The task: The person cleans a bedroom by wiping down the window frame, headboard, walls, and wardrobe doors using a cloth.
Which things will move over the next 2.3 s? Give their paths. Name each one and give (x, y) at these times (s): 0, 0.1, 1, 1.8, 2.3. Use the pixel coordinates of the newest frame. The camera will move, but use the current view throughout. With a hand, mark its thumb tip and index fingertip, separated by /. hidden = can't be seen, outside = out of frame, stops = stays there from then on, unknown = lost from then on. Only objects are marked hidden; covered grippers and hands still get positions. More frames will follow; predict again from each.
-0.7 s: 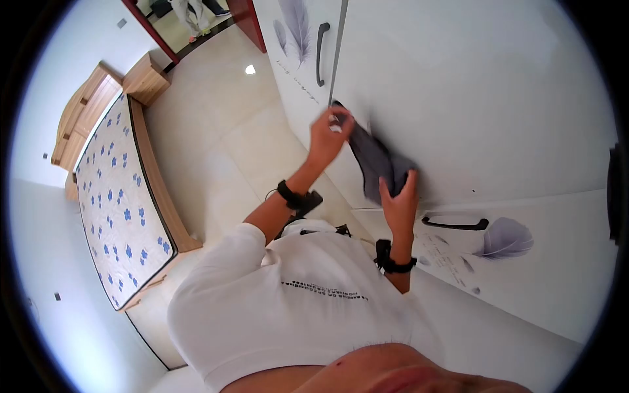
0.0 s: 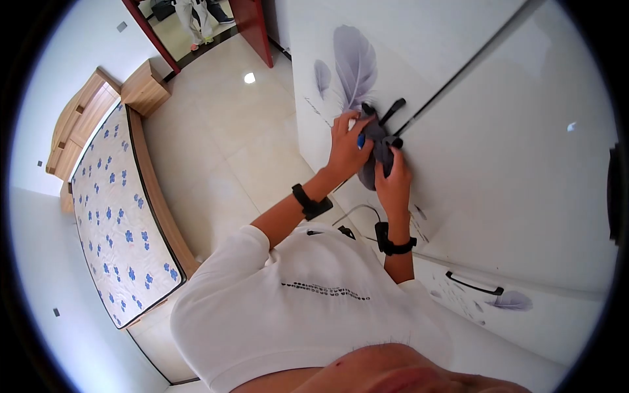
dark gray cloth: (376, 149) (371, 153) (377, 151) (362, 156) (310, 170)
white wardrobe door with feather print and black handle: (369, 74) (369, 74) (374, 83) (359, 88) (325, 84)
left hand: (365, 142)/(371, 120) (362, 142)/(369, 122) (378, 150)/(364, 130) (362, 153)/(342, 135) (312, 164)/(292, 156)
right hand: (381, 161)/(390, 147) (374, 163)/(384, 149) (373, 164)/(379, 156) (370, 162)/(375, 146) (325, 177)/(327, 163)

